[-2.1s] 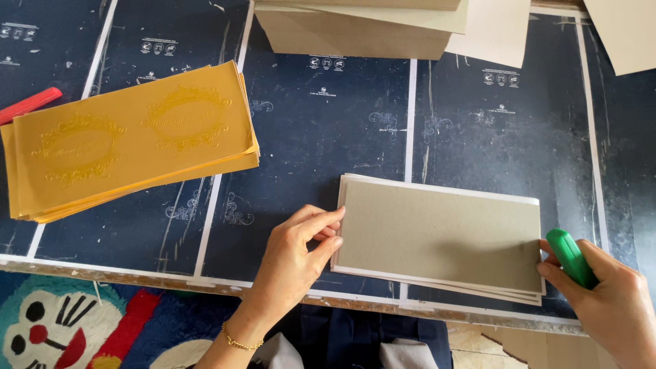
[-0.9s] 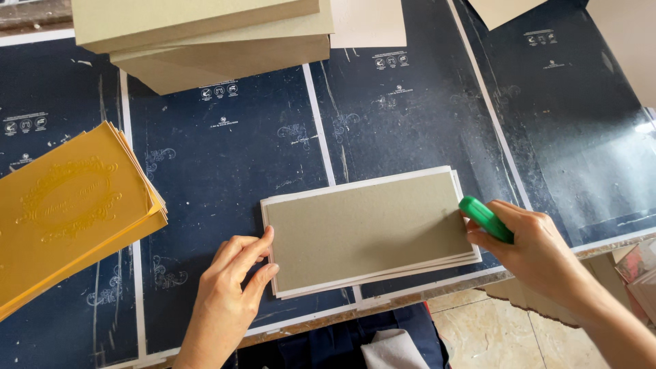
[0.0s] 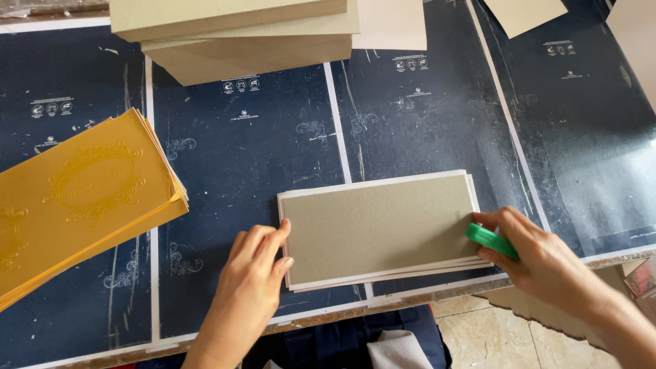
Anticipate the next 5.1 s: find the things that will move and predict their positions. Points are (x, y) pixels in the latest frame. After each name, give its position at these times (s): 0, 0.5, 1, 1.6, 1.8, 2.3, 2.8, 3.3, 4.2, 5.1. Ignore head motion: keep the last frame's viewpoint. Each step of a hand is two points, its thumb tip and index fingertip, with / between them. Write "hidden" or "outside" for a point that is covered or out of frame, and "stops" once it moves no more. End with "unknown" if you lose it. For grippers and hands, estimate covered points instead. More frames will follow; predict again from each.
green plastic folding tool: (493, 241) (348, 207) (301, 222) (350, 197) (468, 123) (499, 4) (480, 130) (445, 284) outside (542, 226)
grey cardboard panel: hidden hidden hidden outside outside outside outside outside outside (389, 214)
white embossed paper sheet: (524, 13) (524, 13) (524, 13) (524, 13) (524, 13) outside outside (375, 235) (386, 256) (386, 256)
left hand: (288, 261)/(290, 223) (285, 265)/(295, 233) (289, 265)/(269, 195) (290, 268)/(270, 197) (292, 273)/(271, 203) (287, 251)/(272, 208) (278, 253)/(268, 205) (266, 250)/(256, 202) (275, 251)/(261, 205) (294, 261)/(280, 213)
right hand: (480, 256)/(481, 232) (361, 232)/(353, 201) (312, 240)/(308, 212) (366, 219)/(362, 189) (469, 138)/(474, 115) outside (471, 111)/(510, 93) (410, 284)/(408, 278) (322, 12)/outside (505, 238)/(506, 222)

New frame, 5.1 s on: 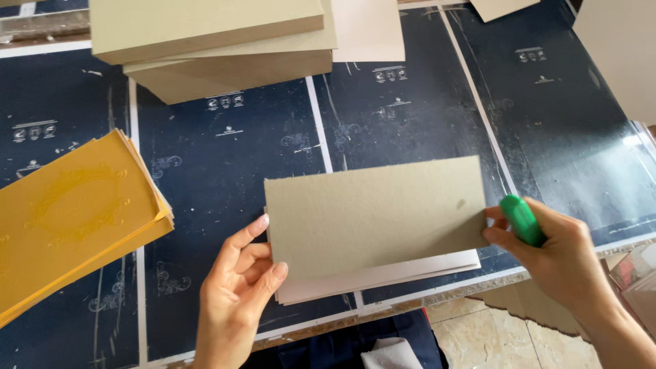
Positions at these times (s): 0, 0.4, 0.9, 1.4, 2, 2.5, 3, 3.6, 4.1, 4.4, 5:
green plastic folding tool: (524, 220) (499, 228) (505, 228) (500, 230) (308, 244) (301, 240) (307, 234) (477, 3) (492, 3) (487, 267) (461, 273)
grey cardboard panel: (375, 216) (373, 236) (383, 234) (381, 234) (374, 240) (374, 240) (374, 240) (374, 240) (374, 240) (374, 240) hidden
white embossed paper sheet: (502, 7) (502, 7) (502, 7) (502, 7) (502, 7) (502, 7) (502, 7) outside outside (363, 224) (360, 243)
left hand: (282, 267)/(268, 219) (278, 269)/(274, 234) (279, 270)/(278, 238) (276, 269)/(280, 244) (280, 273)/(286, 238) (281, 275)/(268, 233) (281, 277)/(256, 211) (276, 258)/(280, 234) (265, 259)/(274, 241) (271, 278)/(255, 222) (266, 278)/(273, 246)
right hand: (490, 235)/(490, 219) (475, 241)/(473, 235) (484, 239)/(483, 235) (481, 242)/(484, 241) (334, 264)/(323, 233) (337, 246)/(328, 219) (331, 247)/(317, 218) (461, 13)/outside (493, 21)/(513, 17) (438, 273)/(447, 252) (447, 278)/(443, 272)

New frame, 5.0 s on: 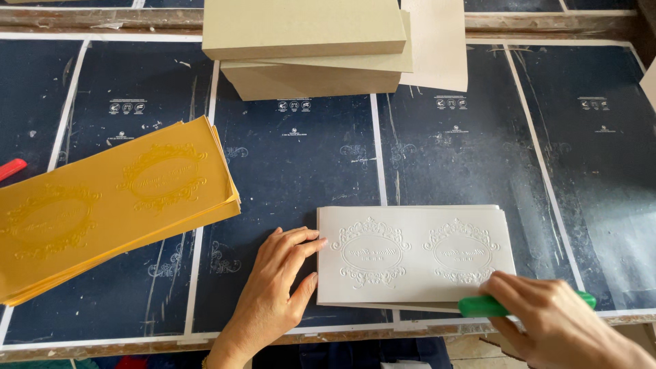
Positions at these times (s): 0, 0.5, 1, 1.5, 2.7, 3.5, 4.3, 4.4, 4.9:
green plastic folding tool: (502, 305) (403, 34) (410, 15) (568, 287) (548, 263) (554, 279) (535, 261) (534, 261) (332, 255)
grey cardboard panel: (303, 21) (303, 21) (296, 5) (425, 207) (419, 254) stops
left hand: (312, 275)/(324, 245) (309, 267)/(323, 247) (298, 253)/(302, 227) (307, 251)/(307, 219) (322, 272)/(326, 248) (324, 267)/(332, 245) (321, 273)/(329, 245) (321, 273)/(329, 245) (319, 272)/(325, 238)
right hand: (486, 308)/(483, 301) (392, 73)/(396, 13) (416, 30)/(415, 28) (523, 266)/(541, 249) (523, 274)/(522, 266) (519, 279)/(517, 277) (512, 278)/(511, 279) (511, 279)/(512, 279) (372, 288)/(353, 241)

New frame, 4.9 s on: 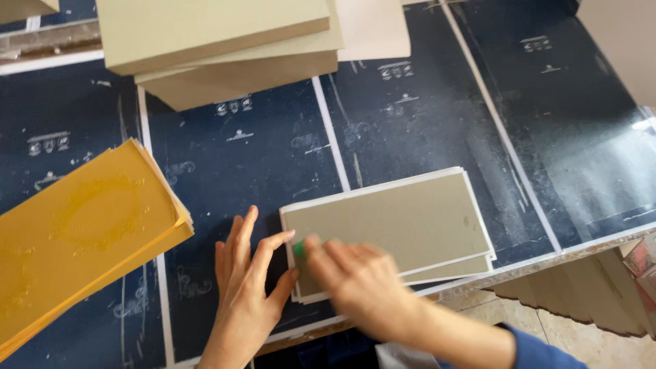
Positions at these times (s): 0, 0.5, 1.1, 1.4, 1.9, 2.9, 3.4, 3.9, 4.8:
green plastic folding tool: (301, 249) (289, 242) (517, 237) (523, 240) (522, 236) outside (476, 102) (467, 264) (356, 27)
stack of white sheets and grey boards: (385, 236) (385, 236) (385, 236) (396, 234) (398, 227) (381, 229) stops
grey cardboard panel: (384, 233) (384, 233) (384, 233) (395, 232) (398, 234) (384, 228) (384, 228) (384, 228) hidden
white embossed paper sheet: hidden hidden hidden hidden hidden outside (458, 75) (404, 208) (374, 227)
left hand: (292, 270)/(291, 234) (293, 270)/(275, 215) (294, 263)/(264, 214) (308, 258)/(290, 214) (303, 256)/(292, 227) (289, 244)/(272, 209) (322, 234)/(311, 196) (325, 243)/(293, 166) (292, 268)/(295, 240)
right hand: (349, 272)/(319, 231) (317, 256)/(306, 223) (489, 208)/(486, 201) (491, 220)/(492, 192) (491, 226)/(497, 212) (395, 16)/(394, 3) (464, 97)/(479, 90) (449, 244)/(428, 232) (350, 60)/(345, 2)

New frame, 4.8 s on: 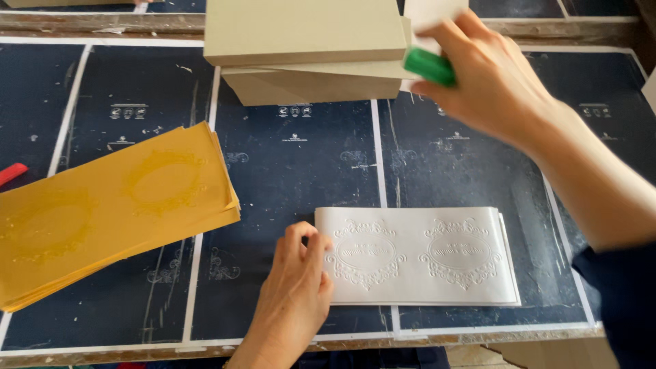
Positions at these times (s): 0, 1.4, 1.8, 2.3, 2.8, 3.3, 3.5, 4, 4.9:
green plastic folding tool: (430, 67) (565, 309) (553, 269) (538, 265) (541, 270) (541, 262) (537, 260) (531, 262) (539, 227)
grey cardboard panel: (304, 25) (414, 220) (411, 252) (408, 255) (412, 256) (416, 255) stops
white embossed paper sheet: (410, 255) (417, 292) hidden hidden hidden hidden hidden hidden hidden
left hand: (318, 278)/(327, 251) (294, 242)/(299, 210) (324, 278)/(307, 241) (316, 275)/(312, 246) (320, 278)/(317, 248) (324, 273)/(326, 250) (323, 273)/(327, 251) (321, 278)/(324, 248) (341, 279)/(377, 251)
right hand: (417, 94)/(425, 43) (524, 283)/(544, 266) (515, 280)/(521, 277) (506, 279)/(509, 269) (516, 278)/(520, 278) (516, 278)/(515, 269) (511, 276)/(511, 269) (507, 277)/(519, 281) (542, 252)/(535, 222)

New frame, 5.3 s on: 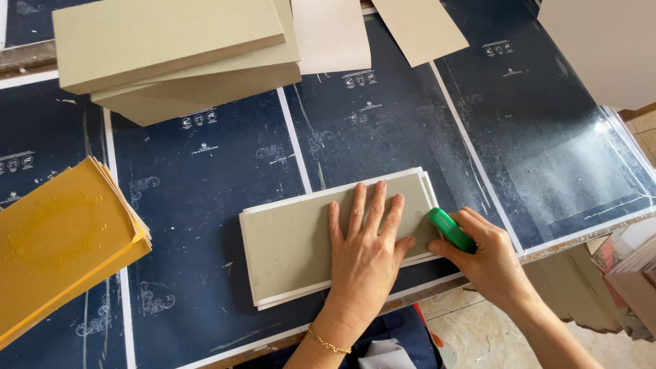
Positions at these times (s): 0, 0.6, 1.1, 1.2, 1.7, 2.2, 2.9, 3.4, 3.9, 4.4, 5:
green plastic folding tool: (452, 231) (449, 228) (389, 201) (296, 221) (378, 185) (445, 174) (504, 228) (440, 85) (421, 34) (440, 273) (465, 261)
stack of white sheets and grey boards: (340, 238) (340, 238) (340, 238) (340, 238) (340, 238) (340, 238) (370, 233) (337, 238) (343, 238) stops
grey cardboard panel: (338, 237) (339, 235) (352, 238) (352, 238) (352, 238) (352, 238) (371, 242) (338, 238) (343, 233) hidden hidden
white embossed paper sheet: (421, 28) (421, 28) (421, 28) (421, 28) (421, 28) (421, 28) (421, 28) (421, 28) outside (309, 235) (335, 237)
left hand: (411, 240)/(400, 197) (397, 238)/(400, 208) (287, 272)/(264, 221) (280, 271)/(252, 217) (286, 274)/(268, 226) (275, 272)/(250, 221) (252, 277)/(251, 244) (270, 257)/(236, 217) (245, 246)/(225, 215) (214, 245)/(218, 216) (254, 220)/(246, 185)
right hand: (429, 244)/(449, 244) (430, 247)/(446, 234) (388, 229)/(384, 197) (320, 250)/(307, 215) (385, 221)/(373, 183) (455, 194)/(451, 170) (467, 229)/(469, 215) (425, 105)/(447, 101) (408, 24)/(410, 21) (396, 288)/(402, 254) (458, 260)/(452, 244)

